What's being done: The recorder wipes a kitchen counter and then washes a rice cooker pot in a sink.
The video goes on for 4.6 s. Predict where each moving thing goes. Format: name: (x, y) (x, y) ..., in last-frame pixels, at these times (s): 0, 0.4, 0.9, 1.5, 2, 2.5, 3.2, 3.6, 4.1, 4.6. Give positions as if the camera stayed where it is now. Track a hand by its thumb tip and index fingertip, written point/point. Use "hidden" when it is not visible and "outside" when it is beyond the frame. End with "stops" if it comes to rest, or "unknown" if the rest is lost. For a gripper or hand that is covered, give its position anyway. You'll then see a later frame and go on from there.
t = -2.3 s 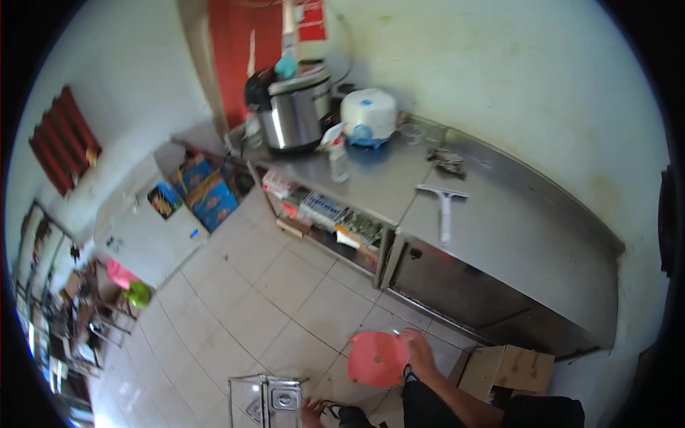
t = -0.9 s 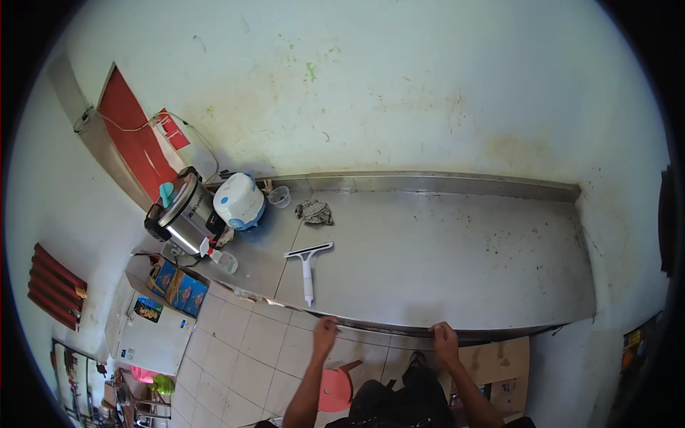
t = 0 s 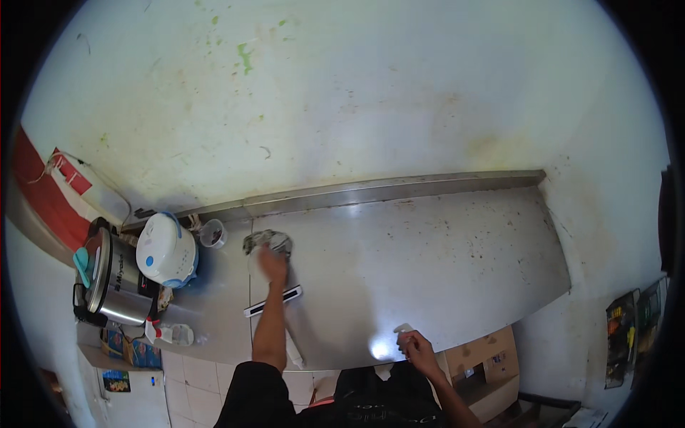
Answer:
checkered cleaning cloth: (267, 242) (353, 259) (457, 286) (403, 205) (539, 196) (495, 217) (475, 233) (526, 251) (450, 253) (499, 195)
left hand: (284, 253)/(268, 244) (324, 269)/(337, 268) (301, 319)/(291, 309) (309, 351)/(295, 348) (285, 389)/(269, 385) (329, 342)/(312, 347) (325, 327)/(309, 334) (316, 327)/(300, 330) (292, 345)/(276, 346) (303, 354)/(286, 354)
right hand: (409, 340)/(402, 339) (397, 313)/(392, 312) (453, 298)/(462, 283) (408, 215)/(405, 203) (537, 206)/(540, 205) (497, 227)/(495, 219) (478, 248)/(477, 240) (526, 265)/(530, 257) (457, 275)/(456, 265) (502, 201)/(502, 195)

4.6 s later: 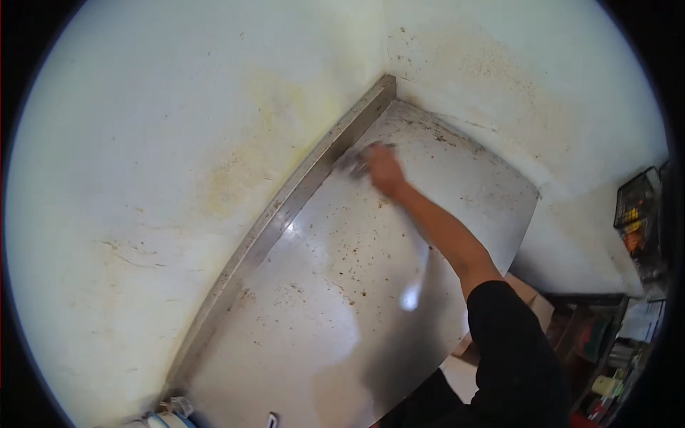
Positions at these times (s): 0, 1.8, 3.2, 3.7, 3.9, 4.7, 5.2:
checkered cleaning cloth: (361, 159) (297, 364) (192, 381) (527, 271) (441, 386) (554, 383) (408, 342)
white squeegee: (272, 421) outside outside outside outside outside outside
right hand: (370, 164)/(366, 153) (334, 378)/(310, 370) (205, 376)/(198, 368) (510, 261)/(515, 247) (439, 378)/(438, 366) (549, 377)/(552, 370) (458, 325)/(457, 310)

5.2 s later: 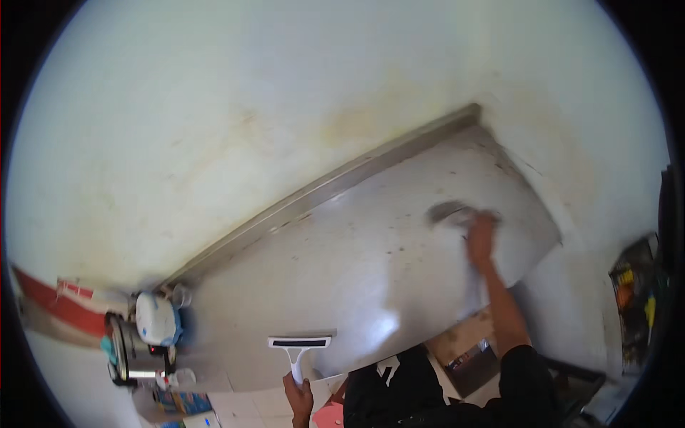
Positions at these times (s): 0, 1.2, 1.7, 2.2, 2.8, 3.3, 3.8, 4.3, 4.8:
checkered cleaning cloth: (453, 214) (410, 223) stops
white squeegee: (298, 349) (287, 312) (284, 326) stops
white rice cooker lid: (148, 318) (148, 318) (148, 318) (159, 303) (151, 295) (142, 270) stops
dark inner cooker pot with rice: hidden hidden hidden hidden (186, 288) (186, 288) (182, 289) (176, 290) (135, 326)
left hand: (310, 379)/(299, 370) (306, 331)/(294, 324) (239, 379)/(235, 375) (176, 374)/(175, 372) (163, 339)/(162, 335) (176, 315)/(172, 309) (174, 314)/(173, 311) (168, 315)/(164, 313) (139, 359)/(134, 360)
right hand: (482, 237)/(485, 224) (365, 247)/(367, 233) (195, 334)/(191, 329) (179, 309)/(173, 305) (155, 301)/(149, 292) (156, 282)/(154, 277) (184, 294)/(181, 294) (180, 292)/(173, 294) (129, 339)/(128, 341)

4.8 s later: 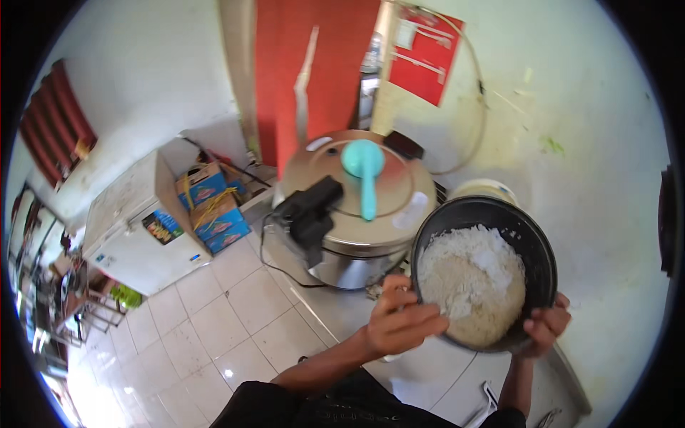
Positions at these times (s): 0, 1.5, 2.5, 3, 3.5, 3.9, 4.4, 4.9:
dark inner cooker pot with rice: (483, 274) (83, 359) (57, 363) hidden hidden hidden hidden hidden
left hand: (429, 321)/(438, 321) (79, 371)/(74, 366) unknown
right hand: (520, 325)/(524, 330) (84, 344)/(85, 347) (56, 360)/(55, 361) unknown

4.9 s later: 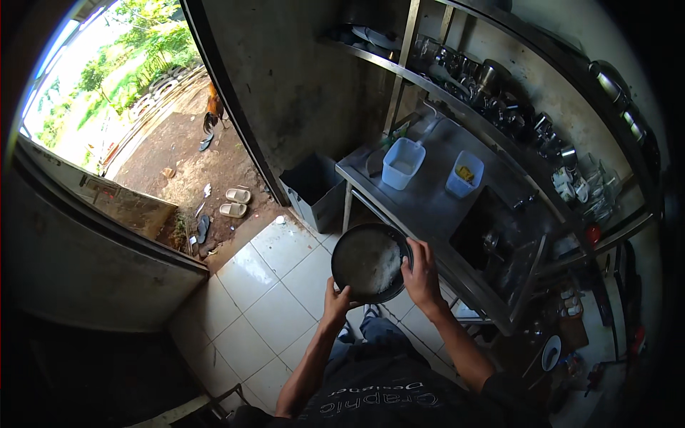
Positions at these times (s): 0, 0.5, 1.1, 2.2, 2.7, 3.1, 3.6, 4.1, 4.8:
dark inner cooker pot with rice: (371, 263) (368, 261) (369, 261) (431, 220) (432, 218) (436, 218) (439, 219) (443, 224) (451, 231)
left hand: (349, 286)/(343, 275) (357, 283)/(334, 274) (366, 280)/(337, 274) (425, 243)/(422, 242) (421, 229)/(408, 209) (423, 228)/(408, 205) (427, 224)/(414, 204) (434, 226)/(422, 208) (440, 234)/(433, 214)
right hand: (408, 258)/(413, 238) (381, 262)/(384, 257) (375, 248)/(376, 244) (444, 219)/(448, 214) (436, 219)/(437, 221) (440, 223)/(436, 223) (442, 229)/(441, 231) (432, 238)/(434, 243) (439, 240)/(440, 251)

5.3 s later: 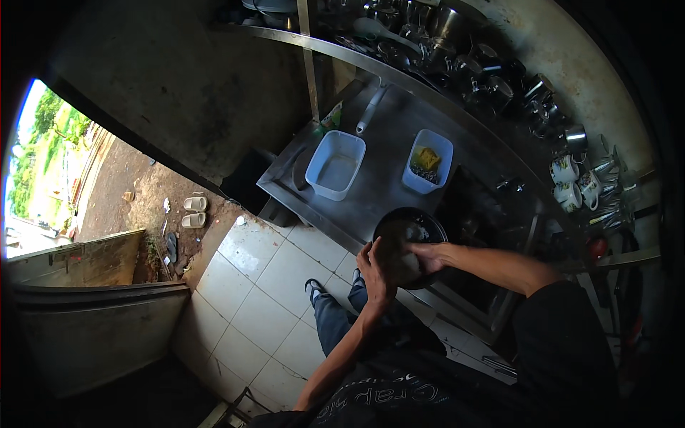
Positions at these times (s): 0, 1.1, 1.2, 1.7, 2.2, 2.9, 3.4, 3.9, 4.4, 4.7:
dark inner cooker pot with rice: (410, 247) (405, 255) (405, 255) (403, 253) (402, 253) (400, 242) stops
left hand: (391, 261)/(379, 239) (380, 268)/(374, 249) (380, 269)/(374, 249) (377, 269)/(371, 251) (380, 268)/(367, 248) (379, 256)/(366, 229) (374, 252)/(363, 227) (369, 254)/(360, 226) (373, 247)/(360, 222) (375, 244)/(371, 219)
right hand: (398, 250)/(393, 265) (401, 251)/(389, 264) (400, 250)/(387, 264) (402, 244)/(388, 252) (404, 251)/(402, 253) (399, 215)/(394, 219) (385, 220)/(380, 224) (382, 213)/(375, 218) (372, 243)/(369, 227) (380, 258)/(371, 243)

